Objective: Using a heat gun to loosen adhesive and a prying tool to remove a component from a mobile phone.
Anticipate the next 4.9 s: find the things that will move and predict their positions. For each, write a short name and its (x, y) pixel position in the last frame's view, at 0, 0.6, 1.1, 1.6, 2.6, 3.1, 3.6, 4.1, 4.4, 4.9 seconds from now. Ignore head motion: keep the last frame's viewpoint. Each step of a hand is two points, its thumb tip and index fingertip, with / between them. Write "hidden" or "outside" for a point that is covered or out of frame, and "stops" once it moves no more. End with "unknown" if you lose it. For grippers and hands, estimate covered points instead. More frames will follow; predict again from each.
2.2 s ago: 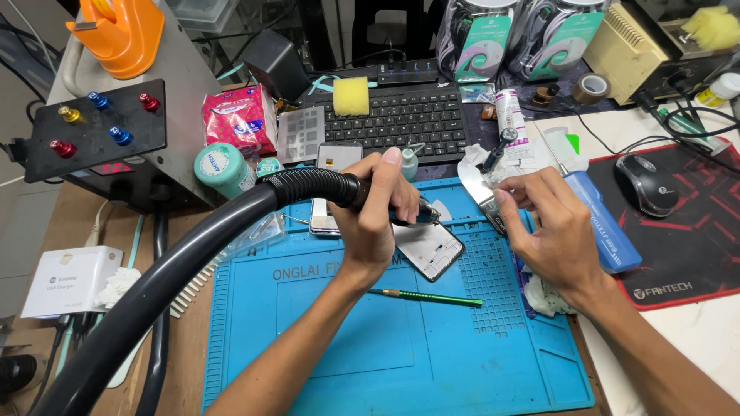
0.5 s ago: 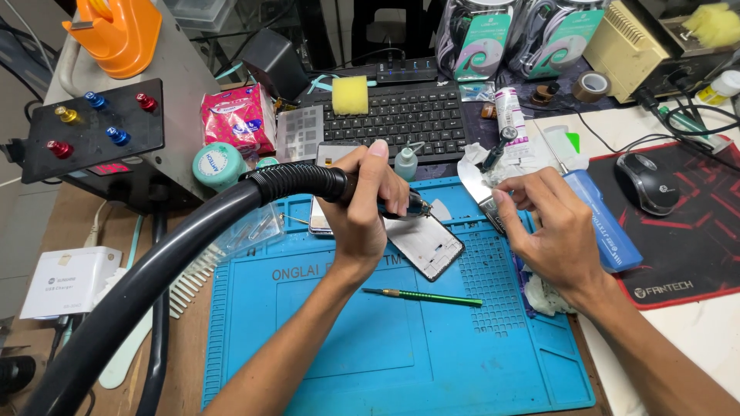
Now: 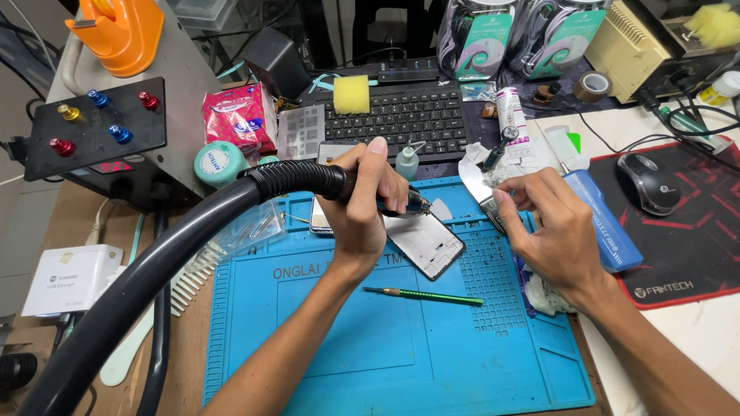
black hot air gun with hose: (331, 181) (327, 180) (323, 177) (333, 182) (342, 188) (347, 190) (343, 187) stops
left hand: (382, 142)/(390, 199) (378, 141)/(387, 197) (374, 138)/(382, 195) (385, 142)/(392, 200) (395, 149)/(400, 204) (400, 152)/(402, 208) (396, 149)/(400, 206) stops

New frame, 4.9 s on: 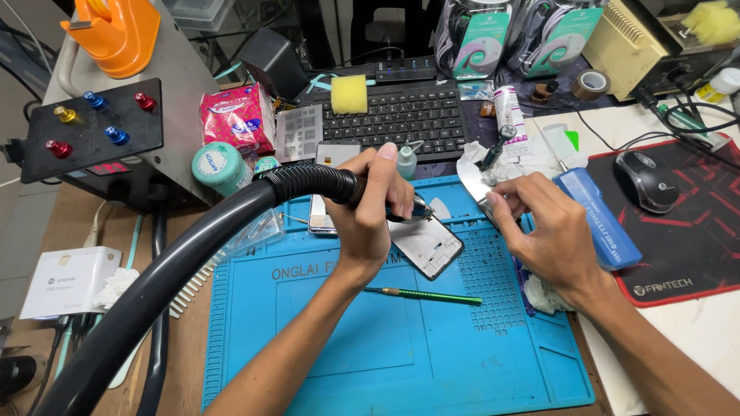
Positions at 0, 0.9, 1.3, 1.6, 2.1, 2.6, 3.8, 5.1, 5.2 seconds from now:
black hot air gun with hose: (340, 186) (338, 185) (337, 184) (333, 182) (321, 178) (319, 177) (345, 189) (351, 192) (352, 192)
left hand: (392, 147)/(397, 203) (391, 146)/(395, 204) (390, 145)/(396, 201) (386, 144)/(392, 201) (373, 137)/(380, 195) (373, 137)/(380, 195) (397, 152)/(401, 207) (405, 155)/(406, 214) (407, 155)/(408, 213)

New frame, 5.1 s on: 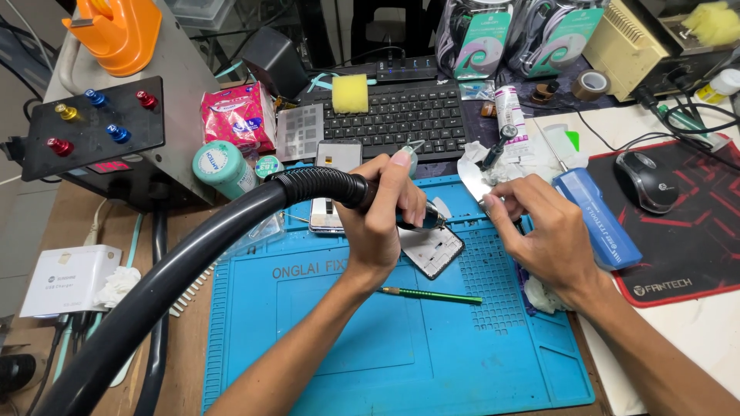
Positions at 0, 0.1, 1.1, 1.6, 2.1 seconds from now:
black hot air gun with hose: (353, 191) (354, 191) (345, 187) (339, 185) (328, 180)
left hand: (407, 154)/(408, 213) (409, 154)/(409, 212) (400, 151)/(402, 206) (392, 145)/(398, 201) (379, 137)/(386, 193)

